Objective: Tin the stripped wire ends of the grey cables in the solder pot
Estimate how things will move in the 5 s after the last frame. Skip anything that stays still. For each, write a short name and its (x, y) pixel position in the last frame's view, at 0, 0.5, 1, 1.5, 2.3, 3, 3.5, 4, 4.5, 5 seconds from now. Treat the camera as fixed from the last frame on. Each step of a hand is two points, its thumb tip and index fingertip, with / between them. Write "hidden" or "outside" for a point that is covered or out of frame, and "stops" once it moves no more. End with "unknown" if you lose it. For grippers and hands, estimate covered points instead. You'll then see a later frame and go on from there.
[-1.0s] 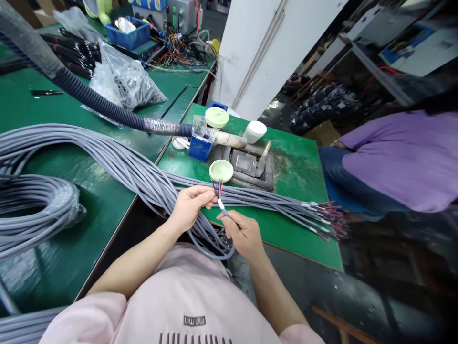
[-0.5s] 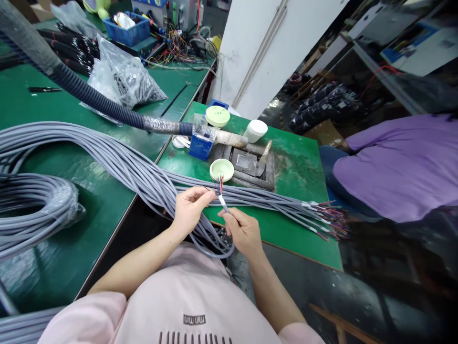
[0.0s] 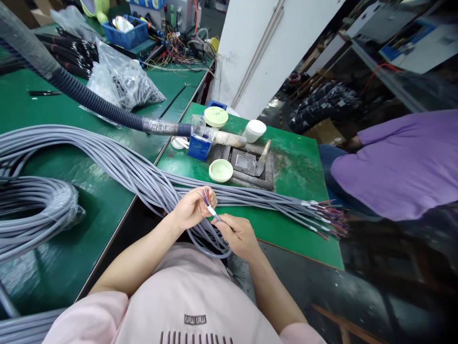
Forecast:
grey cable with stripped coloured wires: (218, 219) (221, 218) (226, 207) (234, 240) (249, 209) (259, 206) (255, 201) (256, 200) (248, 210) (254, 207)
left hand: (212, 193)/(208, 200) (214, 199)/(212, 199) (218, 193)/(212, 194) (224, 198)/(217, 199) (206, 194)/(208, 195) stops
right hand: (217, 221)/(213, 232) (218, 219)/(212, 227) (225, 209)/(217, 201) (225, 199)/(218, 198) (222, 165)/(229, 174) (236, 160)/(240, 168) (252, 160)/(253, 164) (251, 159)/(255, 166) (223, 166)/(228, 173) (232, 162)/(237, 170)

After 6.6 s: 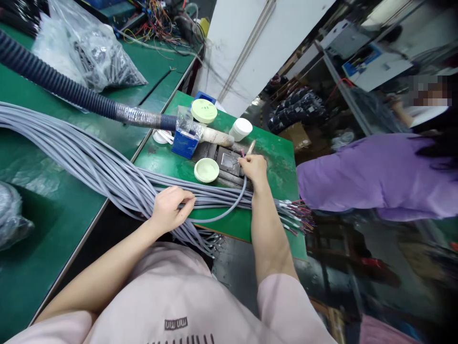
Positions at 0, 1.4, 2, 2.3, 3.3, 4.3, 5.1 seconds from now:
grey cable with stripped coloured wires: (238, 201) (228, 243) (229, 243) (228, 253) (224, 245) (263, 218) (257, 226)
left hand: (192, 199)/(193, 201) (211, 200)/(210, 200) (229, 220)/(231, 219) (234, 233)/(234, 234) (221, 218)/(221, 222) (192, 199)/(197, 196) (193, 187)/(194, 186)
right hand: (239, 159)/(239, 165) (220, 206)/(214, 202) (231, 214)/(226, 205) (228, 205)/(228, 215) (229, 205)/(224, 211) (249, 173)/(238, 170) (248, 195)/(238, 187)

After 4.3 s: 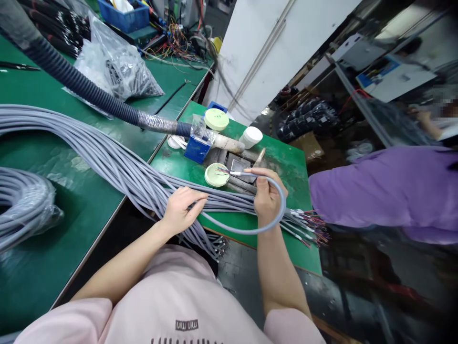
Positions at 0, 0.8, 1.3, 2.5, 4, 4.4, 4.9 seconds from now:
grey cable with stripped coloured wires: (276, 221) (269, 227) (276, 207) (275, 181) (269, 226) (262, 235) (260, 238)
left hand: (205, 199)/(209, 197) (207, 187)/(207, 187) (194, 190)/(197, 185) (195, 191)/(198, 187) (218, 208)/(221, 202) (222, 206)/(224, 205) (223, 206)/(224, 205)
right hand: (262, 176)/(250, 174) (260, 197)/(251, 189) (257, 167)/(249, 165) (264, 150)/(258, 151) (260, 196)/(254, 190) (250, 205)/(245, 199) (248, 207)/(244, 201)

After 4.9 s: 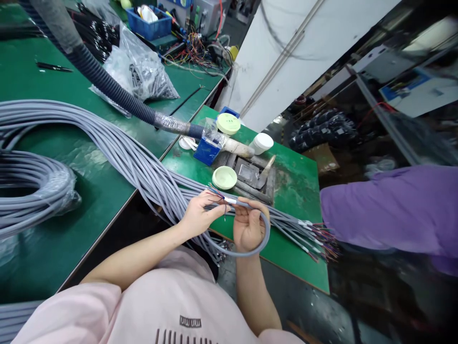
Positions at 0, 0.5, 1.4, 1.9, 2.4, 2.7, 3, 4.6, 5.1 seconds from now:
grey cable with stripped coloured wires: (265, 241) (258, 241) (257, 255) (259, 261) (263, 271) (272, 280) hidden hidden hidden
left hand: (230, 206)/(230, 206) (230, 205)/(228, 207) (220, 199)/(225, 211) (221, 201)/(224, 214) (233, 211)/(234, 212) (232, 213)/(233, 208) (232, 211)/(231, 207) (218, 211)/(218, 202) (245, 197)/(236, 198)
right hand: (255, 209)/(251, 204) (250, 210)/(244, 204) (247, 225)/(241, 217) (246, 233)/(240, 224) (253, 241)/(254, 234) (280, 280)/(276, 271) (247, 273)/(241, 266) (257, 238)/(244, 233) (254, 240)/(241, 233)

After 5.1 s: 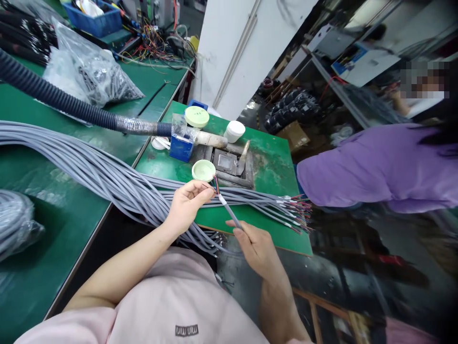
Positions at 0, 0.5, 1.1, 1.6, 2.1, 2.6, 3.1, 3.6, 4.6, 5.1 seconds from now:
grey cable with stripped coloured wires: (233, 217) (222, 211) (217, 205) (215, 207) (217, 205) (245, 247) (243, 221) (243, 216) (249, 207) (251, 207)
left hand: (217, 189)/(211, 192) (209, 199)/(210, 199) (206, 197)/(205, 196) (206, 187)/(203, 185) (208, 194)/(204, 196) (211, 191)/(206, 194) (191, 195)/(193, 189) (191, 198)/(194, 193) stops
right hand: (235, 228)/(225, 223) (218, 211)/(206, 210) (214, 206)/(203, 206) (211, 207)/(203, 204) (213, 203)/(200, 195) (217, 190)/(212, 193) (209, 167)/(210, 176) (205, 168)/(206, 173) (233, 160)/(233, 164) (224, 159)/(225, 167)

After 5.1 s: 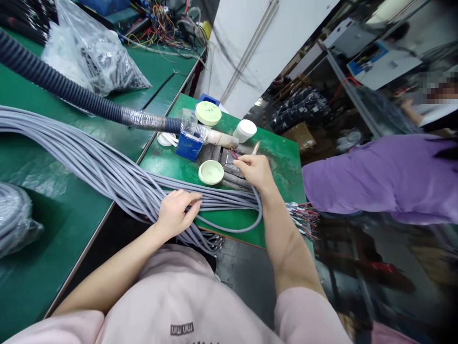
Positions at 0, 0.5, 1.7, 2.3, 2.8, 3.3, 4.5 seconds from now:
grey cable with stripped coloured wires: (259, 214) (251, 221) (254, 211) (260, 246) (239, 207) (241, 235) (204, 260)
left hand: (199, 202)/(202, 198) (198, 202)/(201, 199) (199, 201)/(201, 199) (221, 197)/(215, 188) (232, 202)/(227, 198) (234, 203)/(237, 214) (215, 210)/(220, 223)
right hand: (234, 161)/(234, 169) (215, 169)/(215, 174) (240, 162)/(239, 167) (227, 185)/(228, 199) (235, 203)/(236, 176) (240, 195)/(233, 192) (221, 194)/(216, 194)

